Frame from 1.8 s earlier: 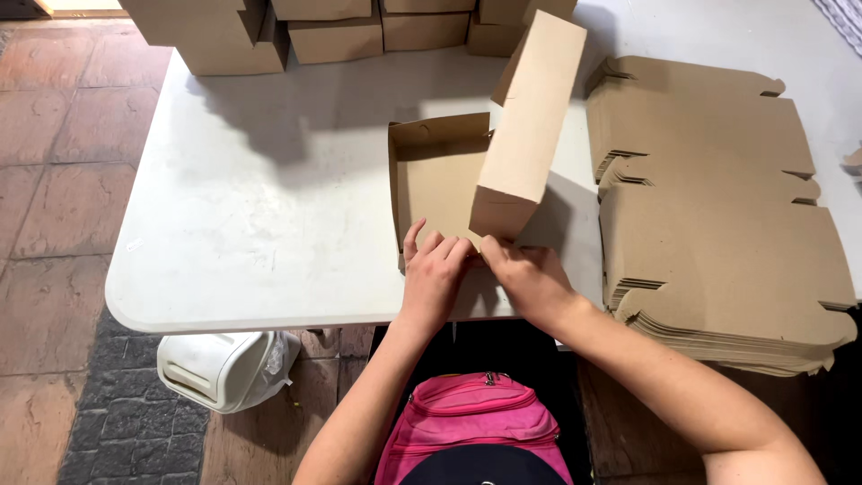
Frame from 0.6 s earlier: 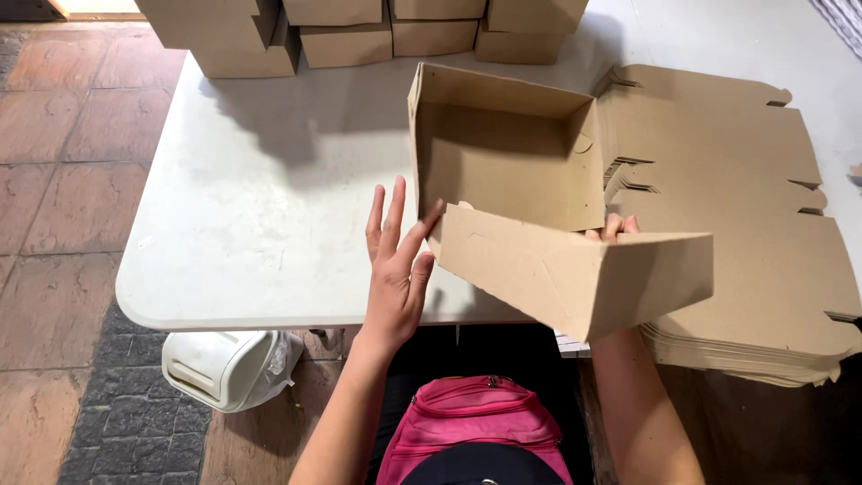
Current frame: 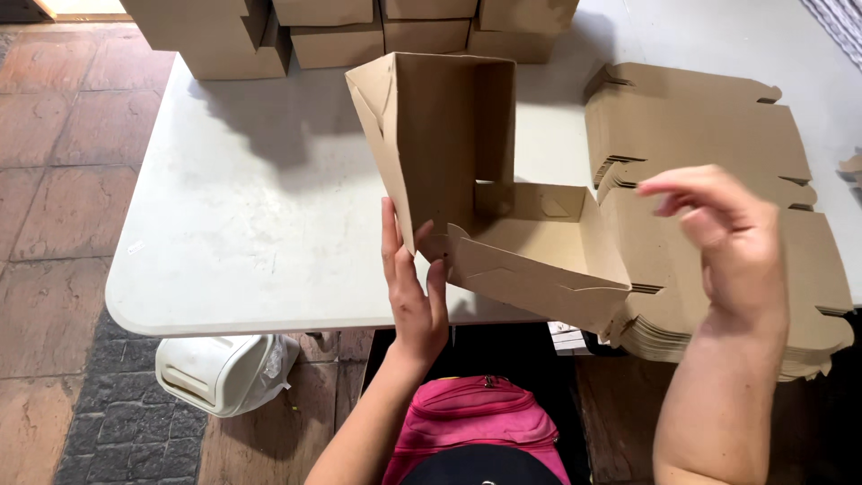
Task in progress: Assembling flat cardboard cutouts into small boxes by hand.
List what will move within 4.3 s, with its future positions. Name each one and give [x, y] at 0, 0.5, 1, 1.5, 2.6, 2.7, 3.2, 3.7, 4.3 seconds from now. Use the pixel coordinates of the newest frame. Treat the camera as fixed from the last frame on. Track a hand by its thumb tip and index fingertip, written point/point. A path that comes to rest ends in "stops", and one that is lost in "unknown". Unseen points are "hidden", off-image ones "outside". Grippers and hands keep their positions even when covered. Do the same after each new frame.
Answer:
brown cardboard box: [478, 199] [463, 189] [461, 193] [439, 193] [486, 183] [485, 184] [497, 170] [473, 173] [485, 169]
left hand: [432, 261]/[430, 238] [428, 279]/[417, 250] [430, 292]/[437, 278] [416, 291]/[424, 284] [428, 275]/[434, 281] [426, 273]/[432, 278] [446, 287]/[453, 267] [443, 243]/[403, 233] [385, 207]/[389, 149]
right hand: [673, 219]/[642, 193] [490, 258]/[488, 264] [476, 278]/[468, 273] [465, 292]/[454, 287] [449, 279]/[465, 279] [447, 280]/[463, 280] [458, 255]/[476, 266] [476, 247]/[477, 217] [573, 129]/[590, 52]

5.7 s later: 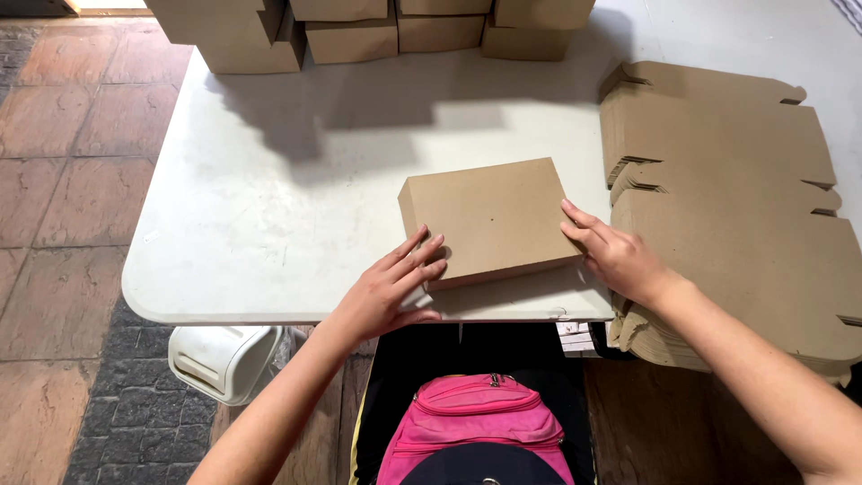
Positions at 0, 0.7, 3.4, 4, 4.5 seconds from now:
brown cardboard box: [490, 222] [508, 239] outside outside hidden
left hand: [443, 311]/[450, 262] [452, 244]/[396, 175] [350, 347]/[333, 324] [347, 345]/[331, 322] [376, 326]/[363, 306]
right hand: [589, 254]/[570, 229] [562, 248]/[609, 192] outside outside [824, 304]/outside

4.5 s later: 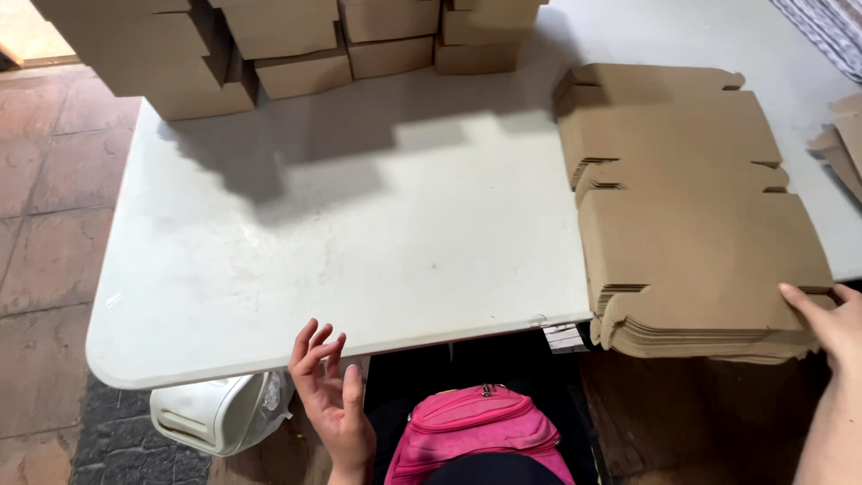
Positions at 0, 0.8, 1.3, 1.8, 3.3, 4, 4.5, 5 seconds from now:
flat brown cardboard cutout: [690, 191] [687, 187] [707, 185] [763, 179] [418, 228] [419, 218] stops
left hand: [350, 368]/[335, 350] [433, 374]/[422, 351] [436, 370]/[427, 347] [478, 376]/[473, 333] [375, 386]/[369, 387] [439, 360]/[457, 346] [460, 342]/[462, 328] [457, 349]/[463, 328]
right hand: [785, 279]/[820, 274] [789, 273]/[838, 269] unknown

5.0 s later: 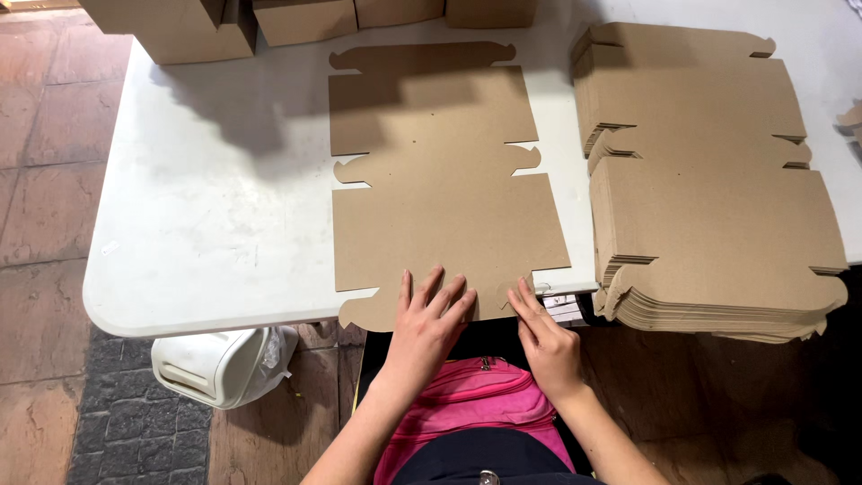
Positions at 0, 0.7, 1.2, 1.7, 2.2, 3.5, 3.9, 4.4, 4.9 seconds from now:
flat brown cardboard cutout: [439, 178] [439, 179] [442, 178] [443, 172] [442, 172] [441, 177] [427, 206] [417, 209] [406, 220]
left hand: [465, 315]/[471, 294] [367, 319]/[355, 320] [400, 322]/[407, 307] [403, 280]/[389, 266] [402, 257]/[398, 235] [408, 304]/[384, 269] [429, 357]/[433, 347] [399, 325]/[414, 313] [489, 311]/[485, 316]
right hand: [523, 316]/[509, 293] [525, 313]/[510, 294] [526, 313]/[513, 293] [524, 256]/[523, 258] [513, 242]/[520, 230] [576, 254]/[569, 229] [562, 259]/[552, 276] [569, 224]/[570, 179] [512, 278]/[508, 241]

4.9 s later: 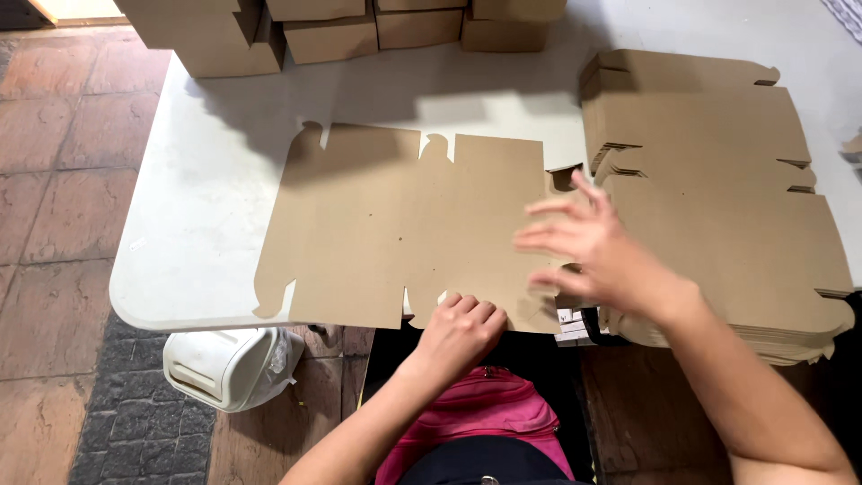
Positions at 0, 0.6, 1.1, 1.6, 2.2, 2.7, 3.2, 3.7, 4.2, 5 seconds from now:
left hand: [497, 318]/[492, 323] [474, 308]/[473, 293] [500, 325]/[498, 294] [491, 283]/[494, 281] [527, 285]/[537, 260] [542, 337]/[539, 276] [534, 334]/[539, 273] stops
right hand: [520, 283]/[516, 249] [554, 307]/[536, 287] [543, 290]/[548, 290] [553, 298]/[545, 276] [537, 265]/[540, 250] [523, 253]/[520, 217] [498, 153]/[505, 122] [510, 153]/[507, 121] [472, 219]/[470, 175] [471, 179]/[478, 124]

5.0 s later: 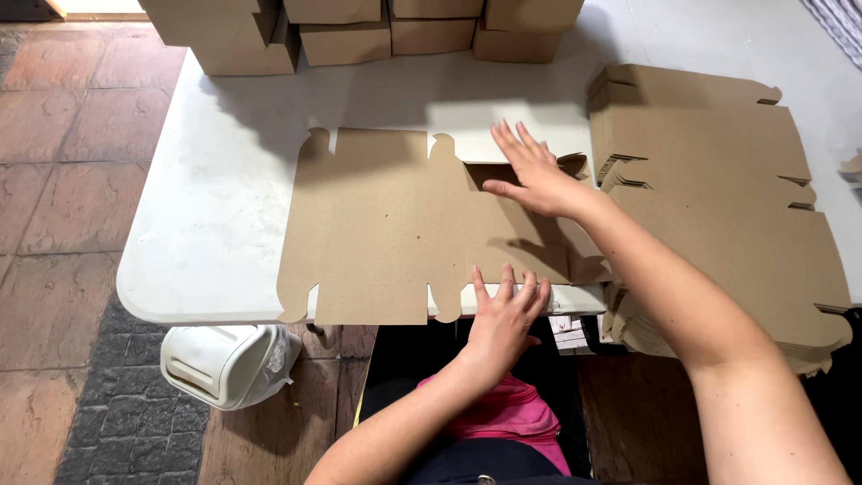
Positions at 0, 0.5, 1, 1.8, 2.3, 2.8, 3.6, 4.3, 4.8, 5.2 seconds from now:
flat brown cardboard cutout: [434, 225] [436, 224] [436, 223] [428, 225] [428, 222] [428, 221] [431, 221] [438, 255] [457, 231] [454, 232]
left hand: [532, 344]/[545, 284] [444, 321]/[449, 285] [453, 269]/[444, 239] [488, 312]/[456, 269] [487, 310]/[458, 268] [485, 310]/[456, 268] [334, 331]/[332, 274] [386, 369]/[389, 365] [406, 342]/[403, 344] [352, 313]/[352, 337]
right hand: [482, 186]/[490, 131] [478, 261]/[459, 234] [474, 259]/[460, 227] [447, 148]/[446, 125] [439, 155]/[444, 134] [423, 175]/[443, 171] [490, 269]/[490, 261] [574, 206]/[571, 174] [576, 298]/[592, 281] [554, 295]/[579, 272]

